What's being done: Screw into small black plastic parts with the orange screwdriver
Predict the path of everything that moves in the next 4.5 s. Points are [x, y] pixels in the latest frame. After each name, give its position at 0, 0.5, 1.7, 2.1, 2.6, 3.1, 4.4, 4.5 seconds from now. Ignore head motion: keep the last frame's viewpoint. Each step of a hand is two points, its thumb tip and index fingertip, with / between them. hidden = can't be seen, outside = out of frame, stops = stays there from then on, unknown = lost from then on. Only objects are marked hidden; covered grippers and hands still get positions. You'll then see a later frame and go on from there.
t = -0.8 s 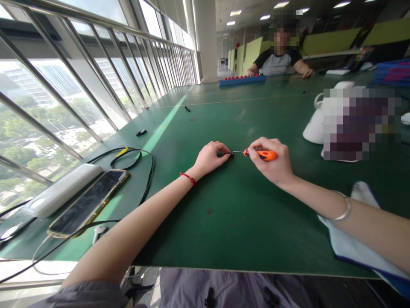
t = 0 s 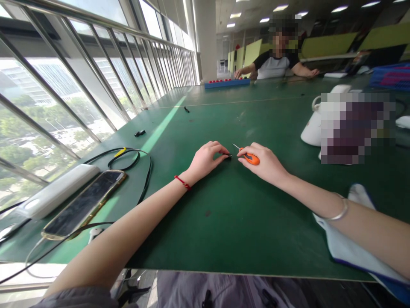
orange screwdriver: [249, 157] [247, 160] [246, 161] [245, 161] [245, 161] [245, 161] [261, 157] [261, 156]
small black plastic part: [227, 156] [220, 151] [151, 146] [151, 146] [151, 146] [151, 145] [224, 154] [224, 153]
left hand: [227, 156]/[228, 156] [220, 154]/[221, 155] [149, 145]/[147, 143] [150, 145]/[147, 144] [150, 145]/[147, 144] [152, 146]/[149, 145] [223, 156]/[228, 155] [223, 156]/[228, 155]
right hand: [241, 160]/[238, 158] [242, 165]/[238, 162] [242, 166]/[238, 163] [241, 166]/[238, 164] [241, 166]/[238, 164] [241, 165]/[238, 163] [249, 156]/[253, 159] [249, 156]/[253, 159]

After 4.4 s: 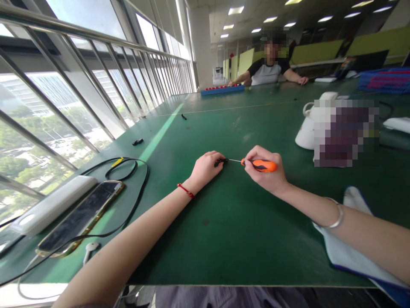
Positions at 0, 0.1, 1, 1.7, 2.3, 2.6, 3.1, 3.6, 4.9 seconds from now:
orange screwdriver: [257, 164] [256, 164] [254, 159] [254, 164] [250, 157] [254, 164] [251, 156] stops
right hand: [245, 164]/[249, 166] [245, 163]/[248, 166] [243, 160]/[247, 152] [238, 163]/[244, 160] [242, 161]/[247, 147] [241, 161]/[244, 161] [244, 160]/[247, 147] stops

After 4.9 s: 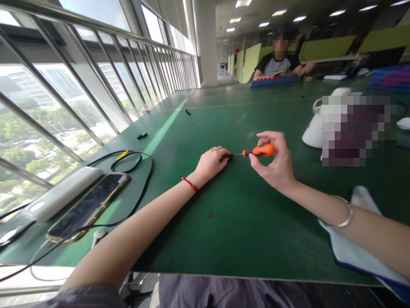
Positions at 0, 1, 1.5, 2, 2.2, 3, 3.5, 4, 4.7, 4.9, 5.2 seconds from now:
orange screwdriver: [258, 151] [261, 160] [261, 161] [260, 156] [261, 159] [259, 151] [262, 159] [262, 158] [261, 153] [261, 159] [262, 160]
right hand: [250, 157]/[256, 140] [246, 156]/[251, 151] [247, 157]/[250, 160] [251, 155]/[254, 148] [249, 156]/[257, 142] [251, 156]/[259, 139] [250, 155]/[255, 145] [249, 155]/[253, 154] [252, 155]/[259, 138] [250, 155]/[253, 151] [248, 156]/[253, 150]

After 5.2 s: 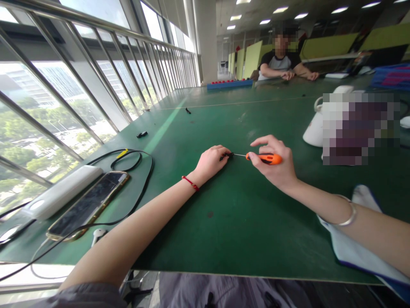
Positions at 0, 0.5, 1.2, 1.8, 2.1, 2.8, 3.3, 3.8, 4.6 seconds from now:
orange screwdriver: [263, 158] [262, 155] [263, 156] [258, 147] [259, 149] stops
right hand: [249, 155]/[253, 149] [250, 152]/[254, 151] [248, 153]/[251, 152] [251, 154]/[256, 139] [252, 153]/[255, 141] [249, 153]/[249, 154] stops

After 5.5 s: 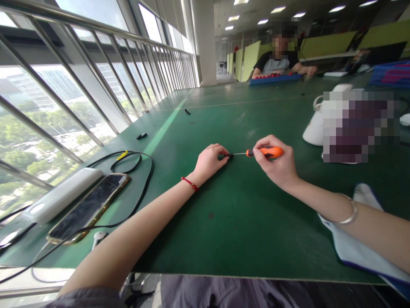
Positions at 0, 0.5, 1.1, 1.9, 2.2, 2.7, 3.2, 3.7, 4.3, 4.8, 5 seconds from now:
orange screwdriver: [263, 152] [263, 155] [260, 149] [264, 157] [264, 158] [264, 156] [258, 156] [256, 156] [253, 157] stops
small black plastic part: [226, 156] [226, 157] [226, 157] [226, 156] [227, 156] [225, 155] [224, 154] [223, 155] [223, 156] [174, 139] [152, 142]
left hand: [227, 157]/[228, 157] [227, 159]/[228, 158] [227, 159]/[228, 159] [228, 159]/[228, 159] [228, 159]/[228, 159] [226, 158]/[227, 158] [224, 155]/[224, 155] [225, 157]/[226, 156] [224, 160]/[226, 159] [177, 143]/[177, 141] [154, 146]/[153, 144]
right hand: [253, 151]/[257, 154] [252, 152]/[256, 153] [252, 154]/[260, 139] [250, 154]/[257, 145] [251, 155]/[259, 140] [255, 150]/[255, 157] [249, 154]/[250, 157] [247, 156]/[248, 158] [245, 160]/[244, 158] stops

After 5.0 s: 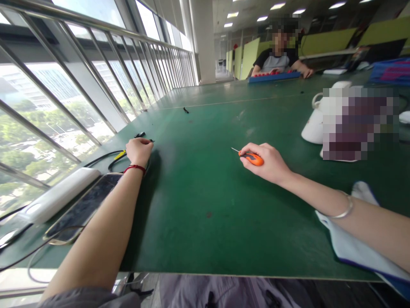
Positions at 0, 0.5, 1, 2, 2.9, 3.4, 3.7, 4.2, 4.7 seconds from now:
orange screwdriver: [250, 157] [250, 158] [249, 158] [248, 158] [261, 148] [261, 150] [260, 151] [261, 153] [261, 145]
small black plastic part: [149, 141] [145, 148] [144, 148] [146, 148] [226, 156] stops
left hand: [152, 145]/[151, 143] [143, 144]/[141, 143] [143, 149]/[141, 146] [145, 150]/[143, 148] [228, 159]/[231, 158] [226, 159]/[229, 156] stops
right hand: [242, 161]/[242, 159] [242, 161]/[241, 160] [242, 162]/[241, 160] [242, 163]/[240, 161] [252, 151]/[255, 145] [251, 150]/[258, 151] [250, 152]/[256, 151] [250, 152]/[256, 151] [252, 151]/[260, 137]

